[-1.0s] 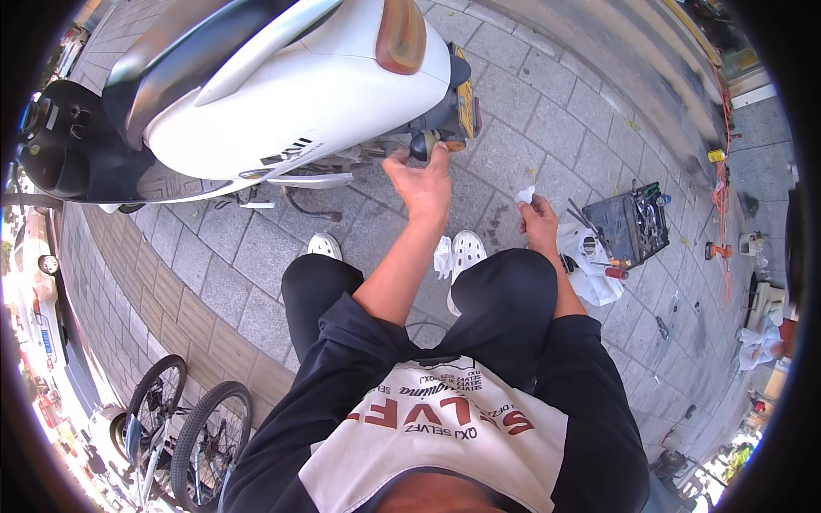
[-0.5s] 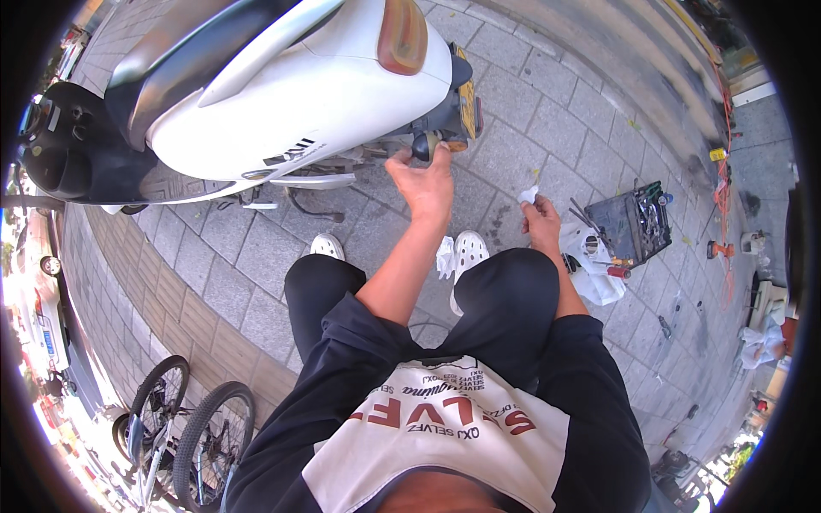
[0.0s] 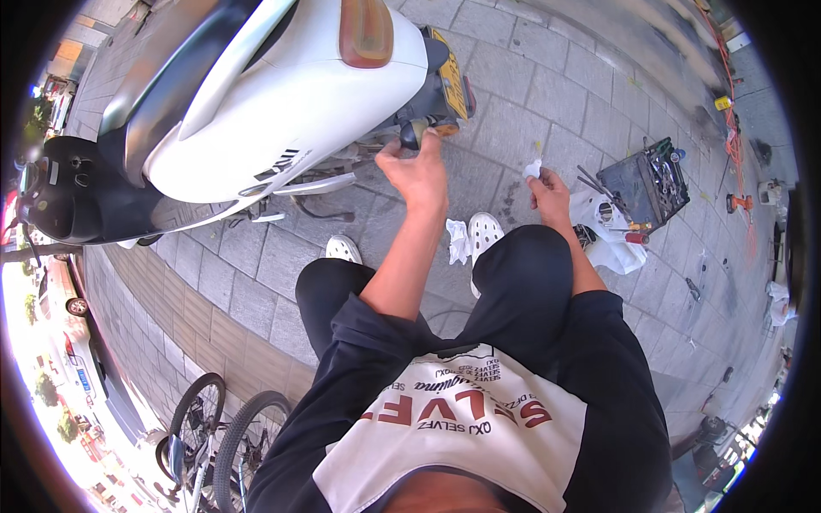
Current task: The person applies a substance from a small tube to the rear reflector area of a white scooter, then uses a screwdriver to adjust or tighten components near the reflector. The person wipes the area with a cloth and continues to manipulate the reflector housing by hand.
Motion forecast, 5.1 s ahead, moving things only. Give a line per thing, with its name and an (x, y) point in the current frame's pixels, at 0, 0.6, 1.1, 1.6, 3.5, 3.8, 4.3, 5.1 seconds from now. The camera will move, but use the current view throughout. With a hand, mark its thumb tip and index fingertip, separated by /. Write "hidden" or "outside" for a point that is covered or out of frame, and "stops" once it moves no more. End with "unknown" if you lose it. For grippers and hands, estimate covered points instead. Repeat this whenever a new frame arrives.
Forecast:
small tube with white tissue wad: (532, 169) (532, 170) (532, 170) (533, 171) (518, 184) (517, 197) (516, 210) (513, 206)
left hand: (430, 131)/(397, 142) (429, 131)/(396, 142) (431, 129)/(398, 141) (430, 130)/(400, 141) (420, 136)/(385, 148) (418, 139)/(384, 153) (419, 140)/(386, 155) (426, 136)/(391, 151)
right hand: (529, 178)/(532, 171) (528, 178)/(532, 171) (529, 179)/(532, 171) (529, 179)/(533, 172) (512, 189)/(521, 186) (512, 204)/(520, 203) (512, 216)/(519, 214) (522, 213)/(527, 215)

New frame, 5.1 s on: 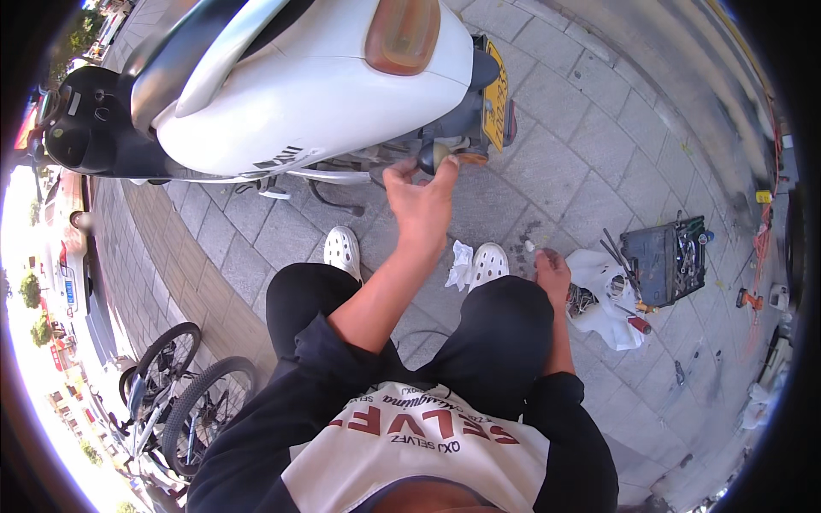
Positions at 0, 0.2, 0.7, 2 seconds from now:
left hand: (453, 158)/(413, 162) (457, 156)/(418, 158) (466, 154)/(427, 161) (414, 136)/(419, 138)
right hand: (535, 257)/(540, 258) (541, 185)/(539, 182) (438, 153)/(468, 142) (436, 154)/(455, 143)

